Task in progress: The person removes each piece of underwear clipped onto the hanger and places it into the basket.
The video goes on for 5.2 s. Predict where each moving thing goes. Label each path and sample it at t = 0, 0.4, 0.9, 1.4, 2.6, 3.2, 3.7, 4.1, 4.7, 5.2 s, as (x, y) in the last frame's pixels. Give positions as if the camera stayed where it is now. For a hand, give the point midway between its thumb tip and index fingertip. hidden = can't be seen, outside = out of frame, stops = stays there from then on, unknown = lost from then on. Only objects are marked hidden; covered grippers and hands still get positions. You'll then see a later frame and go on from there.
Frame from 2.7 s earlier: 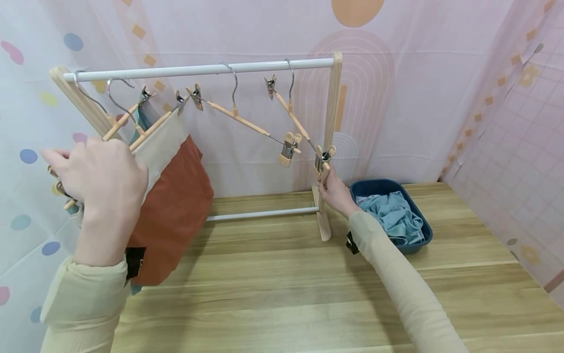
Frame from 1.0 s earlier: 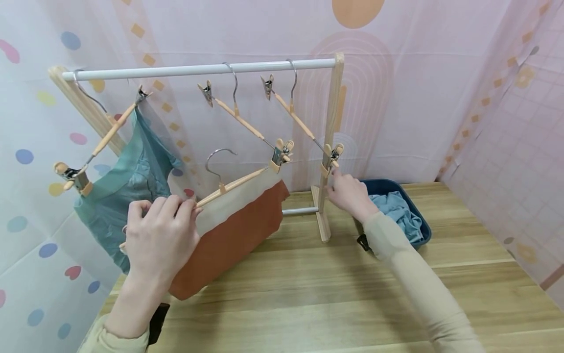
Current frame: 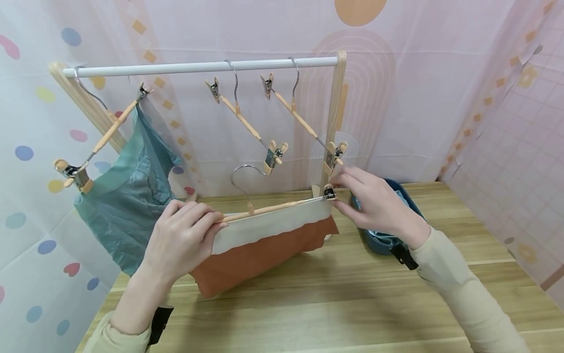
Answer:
rust-orange underwear with white waistband: (263, 245) (270, 249) (274, 253) (274, 259) (239, 295) (238, 296) (236, 289) (236, 288) (236, 286) (241, 293)
wooden clip hanger: (251, 213) (258, 219) (261, 222) (261, 224) (271, 219) (273, 220) (282, 218) stops
left hand: (213, 217) (218, 219) (222, 223) (222, 225) (231, 220) (235, 222) (213, 221) (205, 224) (202, 220) (203, 219)
right hand: (318, 196) (328, 211) (336, 215) (338, 213) (290, 219) (288, 220) (297, 217) stops

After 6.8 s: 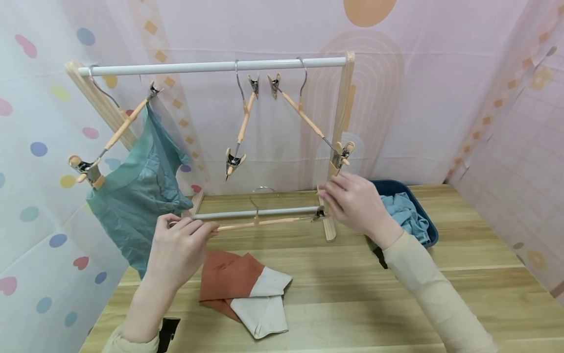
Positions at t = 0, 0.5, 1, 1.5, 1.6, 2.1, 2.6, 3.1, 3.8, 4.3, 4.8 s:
rust-orange underwear with white waistband: (245, 289) (245, 289) (245, 289) (245, 289) (245, 289) (245, 289) (245, 289) (245, 289) (245, 289) (245, 289) (251, 301)
wooden clip hanger: (256, 224) (229, 216) (197, 186) (190, 138) (189, 130) (205, 111) (213, 116) (215, 119) (209, 117) stops
left hand: (204, 225) (180, 226) (156, 209) (139, 164) (134, 159) (154, 136) (164, 139) (169, 138) (208, 183) (259, 244) (274, 276)
right hand: (307, 192) (323, 166) (315, 175) (316, 171) stops

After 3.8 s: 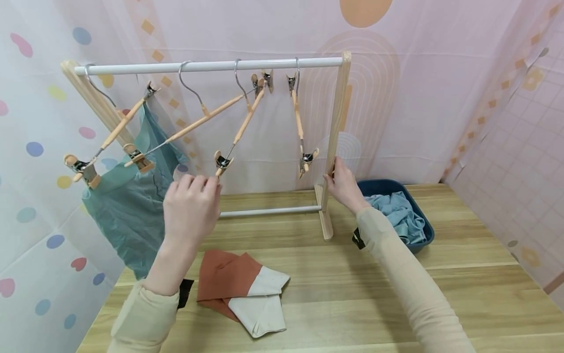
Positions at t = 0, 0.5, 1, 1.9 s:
left hand: (204, 182) (256, 244) (271, 276) unknown

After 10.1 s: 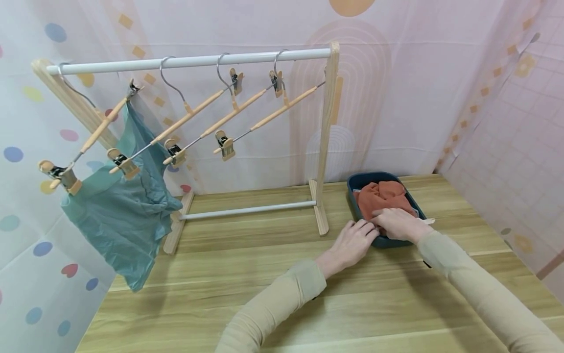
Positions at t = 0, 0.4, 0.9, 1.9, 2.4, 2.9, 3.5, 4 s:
rust-orange underwear with white waistband: (383, 201) (378, 205) (384, 207) (381, 207) (392, 210) stops
left hand: (361, 234) (361, 235) (362, 234) (360, 237) (320, 223) (256, 195) (136, 174) (63, 114)
right hand: (360, 229) (372, 220) (400, 222) (389, 221) (348, 193) (312, 157) (302, 161) (302, 161)

